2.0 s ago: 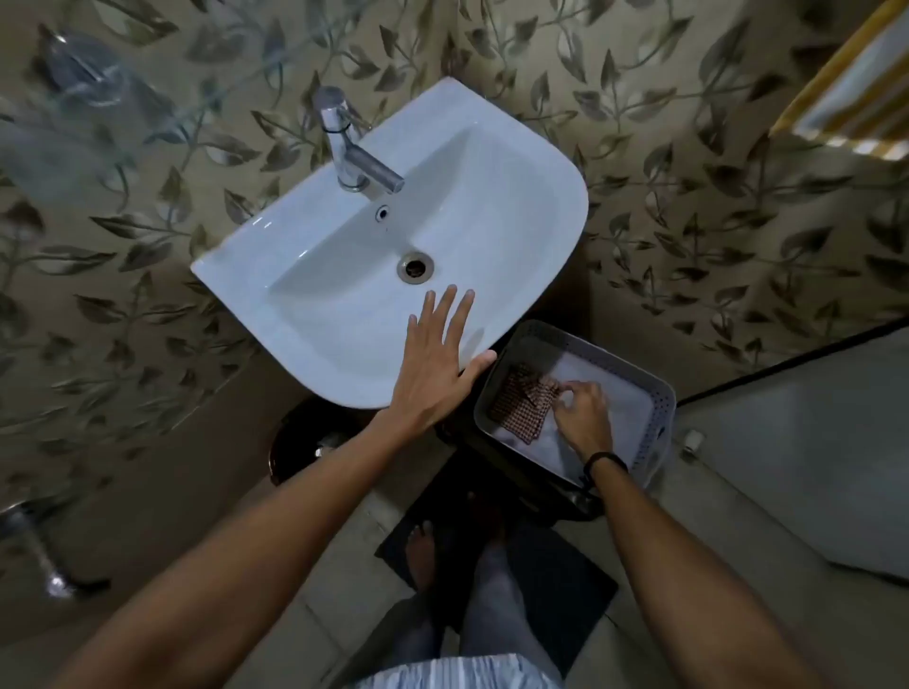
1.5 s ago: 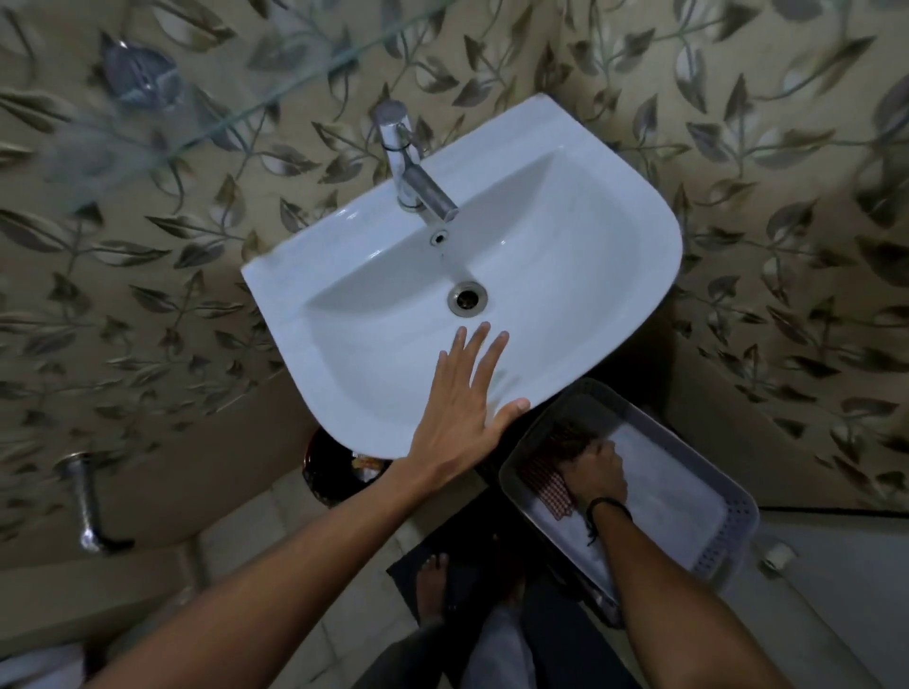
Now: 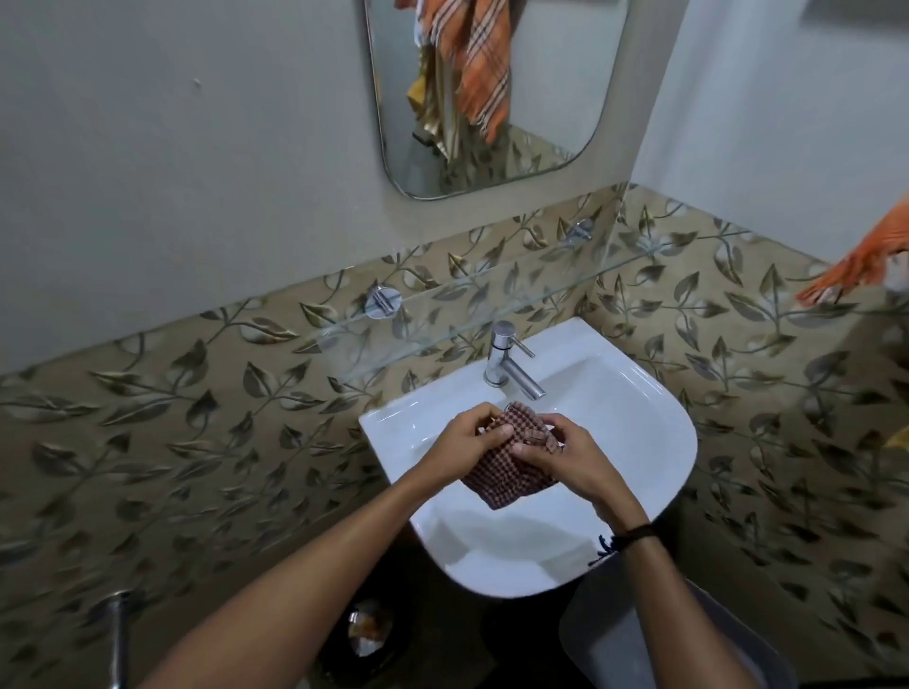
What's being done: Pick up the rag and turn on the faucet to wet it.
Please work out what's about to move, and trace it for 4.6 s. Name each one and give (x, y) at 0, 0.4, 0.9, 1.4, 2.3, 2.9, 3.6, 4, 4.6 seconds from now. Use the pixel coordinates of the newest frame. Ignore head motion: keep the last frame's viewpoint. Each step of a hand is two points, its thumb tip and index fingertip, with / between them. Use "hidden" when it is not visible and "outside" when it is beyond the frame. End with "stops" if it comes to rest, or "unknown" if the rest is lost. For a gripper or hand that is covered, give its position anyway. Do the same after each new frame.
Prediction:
red and white checkered rag: (508, 459) (478, 458) (487, 443) (498, 425) (457, 413) (452, 408) (462, 394) (463, 390) (476, 377)
left hand: (511, 428)/(508, 428) (482, 430)/(481, 435) (489, 417)/(493, 419) (463, 397)/(475, 439) (459, 417)/(463, 410) (454, 390)/(452, 377) (476, 405)/(470, 379) (483, 398)/(467, 376) (502, 376)/(481, 358)
right hand: (514, 448)/(523, 423) (521, 455)/(498, 418) (510, 449)/(513, 442) (515, 441)/(502, 418) (499, 427)/(508, 409) (473, 407)/(480, 409) (527, 381)/(533, 373) (525, 379)/(535, 385) (521, 381)/(535, 387)

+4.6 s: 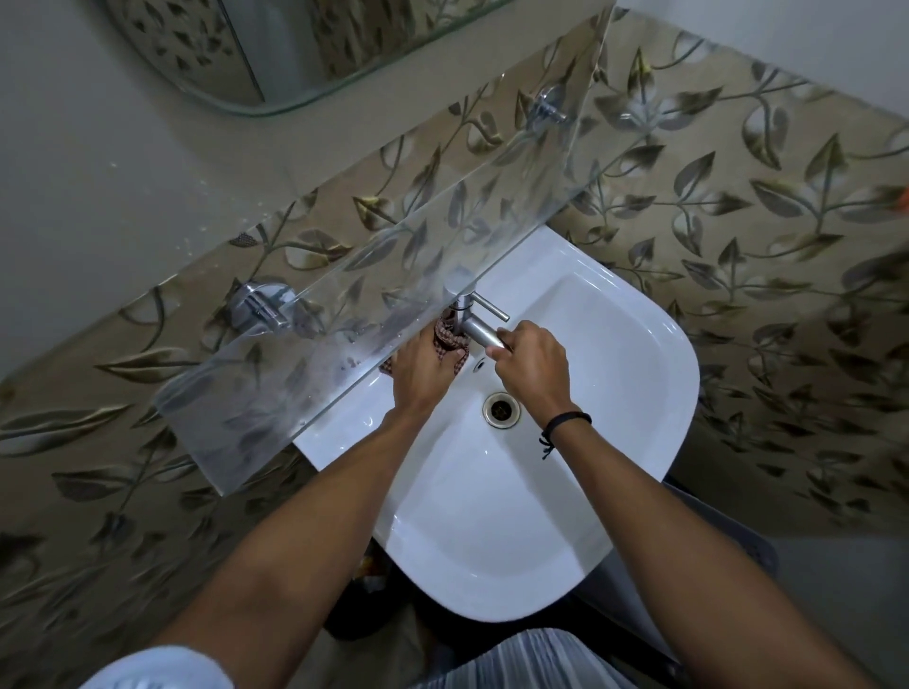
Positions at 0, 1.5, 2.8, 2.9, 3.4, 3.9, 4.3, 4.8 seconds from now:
red and white checkered rag: (433, 345) (431, 370) (402, 374) (408, 366) (362, 401) (356, 407) (345, 414) (342, 443)
left hand: (467, 341)/(434, 316) (450, 389)/(457, 360) (412, 390)/(406, 353) (419, 381)/(414, 345) (383, 423)/(374, 387) (375, 426)/(368, 385) (367, 430)/(355, 389) (363, 456)/(347, 416)

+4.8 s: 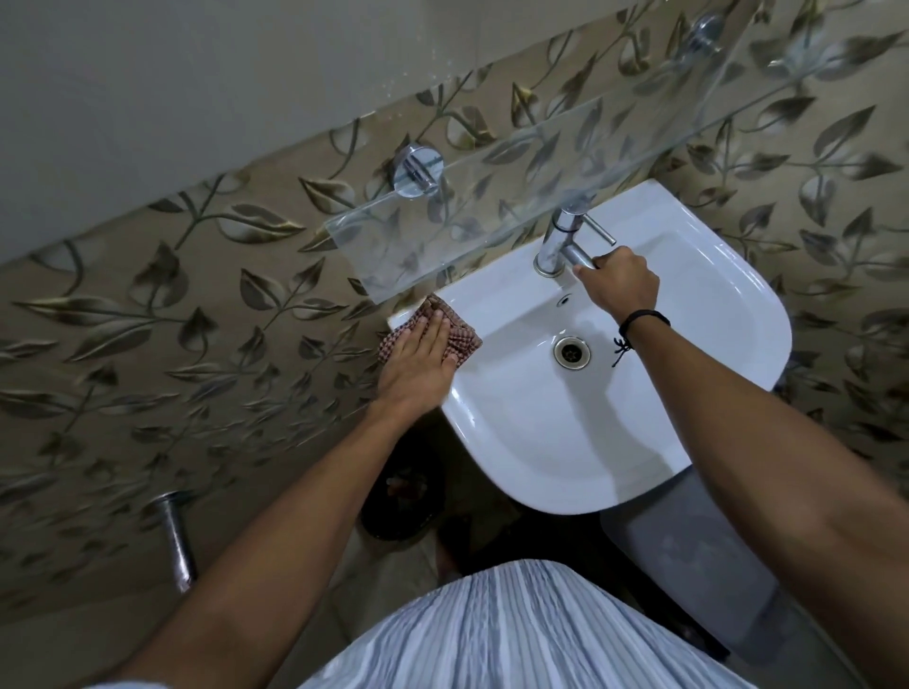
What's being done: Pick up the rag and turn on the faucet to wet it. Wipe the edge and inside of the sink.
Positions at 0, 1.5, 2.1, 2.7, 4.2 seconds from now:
red and white checkered rag: (432, 335) (452, 372) (455, 377) (461, 391) (452, 409)
left hand: (448, 350)/(440, 314) (461, 393)/(449, 358) (464, 402)/(452, 363) (470, 412)/(459, 372) (458, 356)/(468, 332)
right hand: (578, 269)/(593, 287) (571, 266)/(595, 277) (573, 267)/(598, 274) (580, 271)/(599, 289) (454, 424)/(460, 391)

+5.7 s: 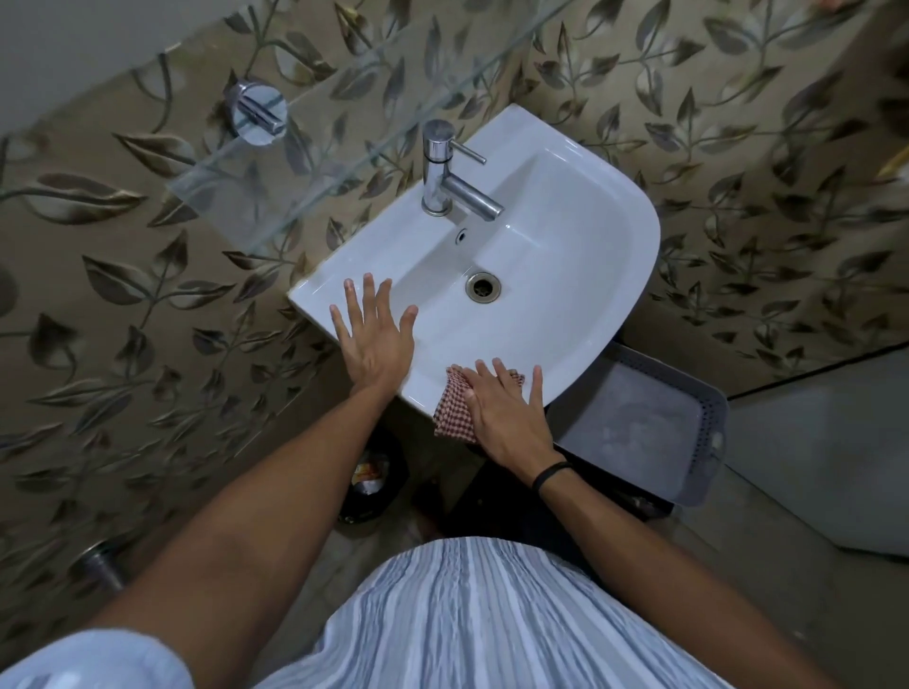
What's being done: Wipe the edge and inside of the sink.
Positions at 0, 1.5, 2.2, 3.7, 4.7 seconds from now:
red and white checkered rag: (467, 402) (530, 379) (553, 364) (591, 327) (625, 266)
left hand: (408, 309)/(381, 285) (420, 317)/(402, 287) (432, 321)/(414, 286) (531, 175)/(510, 183) (515, 192)/(512, 190)
right hand: (473, 389)/(466, 364) (539, 385)/(573, 355) (563, 371)/(588, 349) (595, 323)/(626, 299) (626, 268)/(653, 242)

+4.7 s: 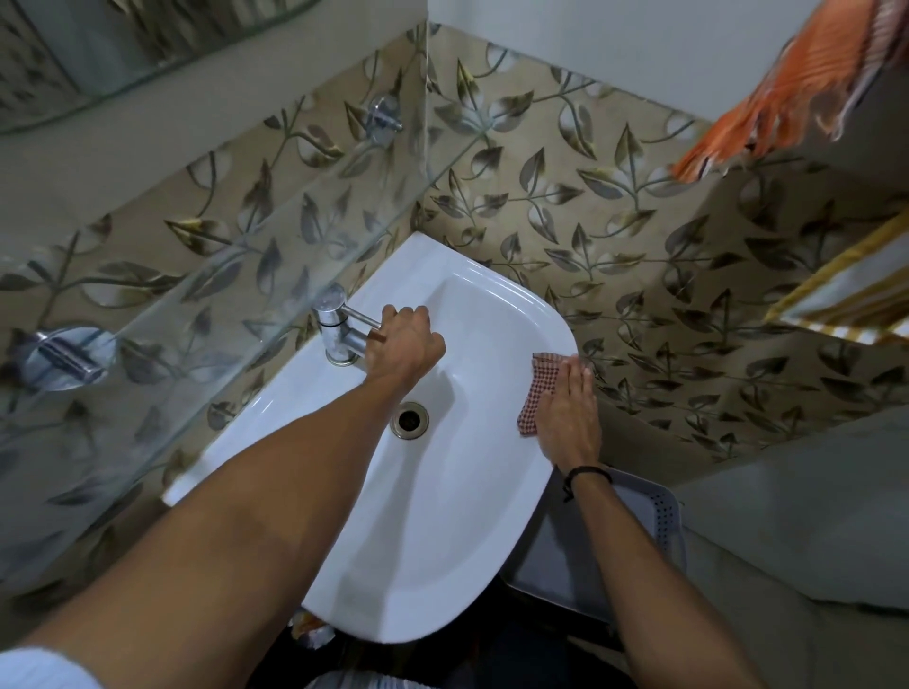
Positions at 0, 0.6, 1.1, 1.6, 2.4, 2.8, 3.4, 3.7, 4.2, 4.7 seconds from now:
red and white checkered rag: (550, 392) (548, 367) (547, 357) (547, 350) (544, 348) (522, 326) (515, 310) (523, 323) (499, 309) (475, 289)
right hand: (550, 395)/(572, 364) (533, 391)/(567, 338) (534, 372)/(561, 326) (534, 365)/(557, 319) (538, 362)/(557, 324) (514, 344)/(529, 296) (509, 332)/(522, 283) (525, 351)/(527, 303) (508, 328)/(503, 282) (480, 301)/(470, 261)

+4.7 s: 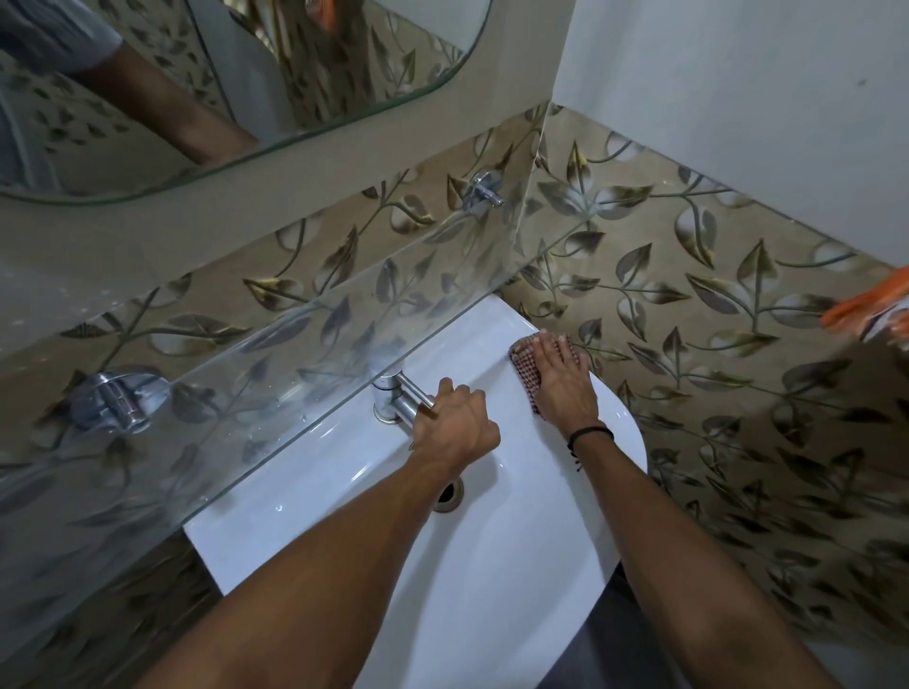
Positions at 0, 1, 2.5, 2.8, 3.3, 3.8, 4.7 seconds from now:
red and white checkered rag: (541, 368) (534, 362) (493, 322) (500, 321) (499, 321) (496, 323) (485, 326)
right hand: (544, 382)/(542, 337) (538, 371)/(535, 337) (485, 327)/(491, 301) (489, 321)/(497, 294) (486, 319)/(495, 293) (484, 325)/(494, 298) (476, 334)/(485, 306)

